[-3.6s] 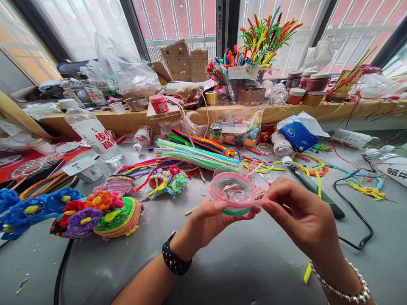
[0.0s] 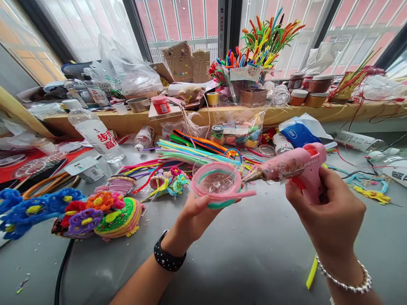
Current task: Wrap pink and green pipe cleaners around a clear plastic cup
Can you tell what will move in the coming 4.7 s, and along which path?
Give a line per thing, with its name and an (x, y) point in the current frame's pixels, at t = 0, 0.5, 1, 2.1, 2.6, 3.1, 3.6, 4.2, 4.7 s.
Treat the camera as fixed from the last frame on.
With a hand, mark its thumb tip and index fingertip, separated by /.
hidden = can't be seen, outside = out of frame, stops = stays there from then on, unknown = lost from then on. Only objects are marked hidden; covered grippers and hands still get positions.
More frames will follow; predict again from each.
right hand: (287, 180)/(300, 171) (286, 184)/(298, 181) (286, 185)/(302, 190) (290, 183)/(311, 200) (289, 183)/(312, 200) (289, 183)/(310, 200) stops

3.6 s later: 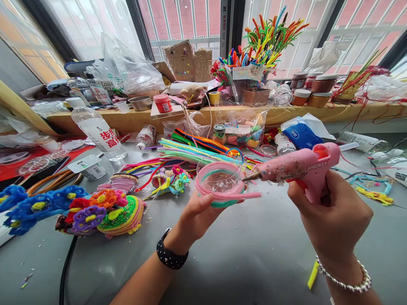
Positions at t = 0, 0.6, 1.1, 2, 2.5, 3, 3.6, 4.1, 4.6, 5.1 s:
clear plastic cup wrapped with pink and green pipe cleaners: (219, 183) (220, 183) (220, 184) (222, 182) (219, 182) (220, 180) (235, 189) (242, 201) (241, 191) (239, 188)
pink hot glue gun: (305, 165) (305, 165) (305, 164) (307, 162) (278, 183) (272, 197) (281, 207) stops
left hand: (215, 194)/(229, 168) (215, 193)/(229, 166) (214, 195)/(229, 166) (220, 194)/(233, 172) (214, 188)/(229, 169) (217, 186)/(232, 170) (239, 201)/(246, 176) (249, 206)/(256, 192) (246, 200)/(252, 189) (254, 207)/(246, 195)
right hand: (294, 183)/(315, 199) (293, 182)/(314, 199) (293, 182)/(313, 198) (293, 177)/(313, 192) (279, 192)/(284, 197) (274, 199)/(279, 207) (272, 213)/(276, 185) (267, 204)/(258, 209) (259, 202)/(253, 209) (254, 199)/(249, 207)

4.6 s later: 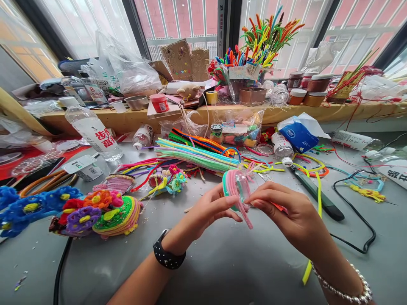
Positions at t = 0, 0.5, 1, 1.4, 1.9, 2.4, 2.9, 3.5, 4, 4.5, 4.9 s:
clear plastic cup wrapped with pink and green pipe cleaners: (236, 190) (234, 187) (234, 188) (233, 193) (233, 193) (233, 195) (232, 198) (231, 200) (234, 197) (237, 194) (236, 194)
left hand: (241, 199)/(248, 188) (248, 205)/(242, 194) (245, 206)/(239, 179) (248, 211)/(238, 178) (249, 214)/(237, 177) (249, 215)/(238, 183) (249, 216)/(236, 186) (248, 221)/(238, 187) (244, 214)/(237, 186) (245, 214)/(240, 186) (243, 211)/(239, 184)
right hand: (254, 201)/(248, 208) (248, 198)/(244, 206) (249, 199)/(243, 204) (247, 201)/(243, 208) (246, 199)/(243, 207) (245, 195)/(240, 204) (235, 208)/(231, 210) (236, 207)/(228, 210) (240, 202)/(229, 202) (243, 205)/(230, 201) (242, 208)/(228, 201)

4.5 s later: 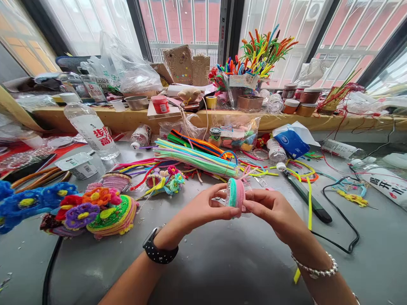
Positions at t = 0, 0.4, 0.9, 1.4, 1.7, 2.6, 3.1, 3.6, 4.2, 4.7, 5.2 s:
left hand: (242, 213)/(238, 188) (241, 210)/(236, 186) (242, 211)/(234, 185) (242, 212)/(234, 185) (242, 212)/(236, 186) (241, 211)/(234, 185) (241, 210)/(235, 184) (240, 211)/(233, 182) (239, 214)/(233, 179) (235, 213)/(232, 172) (233, 214)/(233, 169)
right hand: (241, 204)/(229, 201) (241, 207)/(227, 201) (239, 206)/(226, 201) (237, 207)/(224, 204) (236, 207)/(223, 204) (236, 206)/(223, 202) (236, 206)/(225, 205) (237, 207)/(226, 206) (239, 210)/(228, 209) (240, 207)/(230, 199) (239, 210)/(234, 202)

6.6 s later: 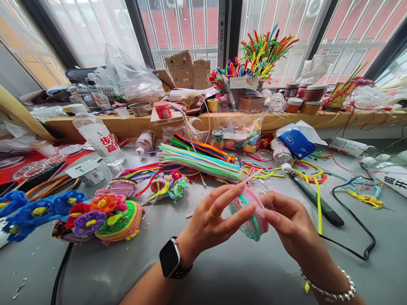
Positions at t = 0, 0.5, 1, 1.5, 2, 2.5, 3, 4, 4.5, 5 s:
right hand: (262, 212)/(256, 212) (267, 214)/(256, 215) (261, 213)/(257, 215) (262, 213)/(258, 212) (263, 214)/(260, 214) (258, 219)/(254, 218) (257, 216)/(250, 214) (255, 216)/(250, 214) (256, 213)/(252, 213) (255, 211)/(253, 213)

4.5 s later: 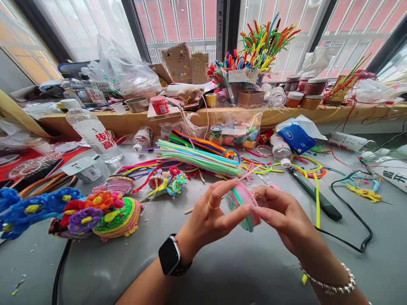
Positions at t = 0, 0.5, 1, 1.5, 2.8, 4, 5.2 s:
clear plastic cup wrapped with pink and green pipe cleaners: (244, 206) (244, 207) (245, 206) (234, 192) (234, 192) (233, 192) (229, 193)
left hand: (238, 208)/(248, 209) (237, 207)/(248, 208) (241, 217)/(248, 197) (245, 213)/(229, 176) (246, 209)/(235, 183) (246, 208)/(233, 183) (239, 195)/(235, 179)
right hand: (254, 209)/(250, 209) (253, 207)/(251, 208) (261, 202)/(244, 201) (252, 203)/(244, 198) (240, 204)/(236, 208) (242, 201)/(232, 203) (244, 200)/(238, 202)

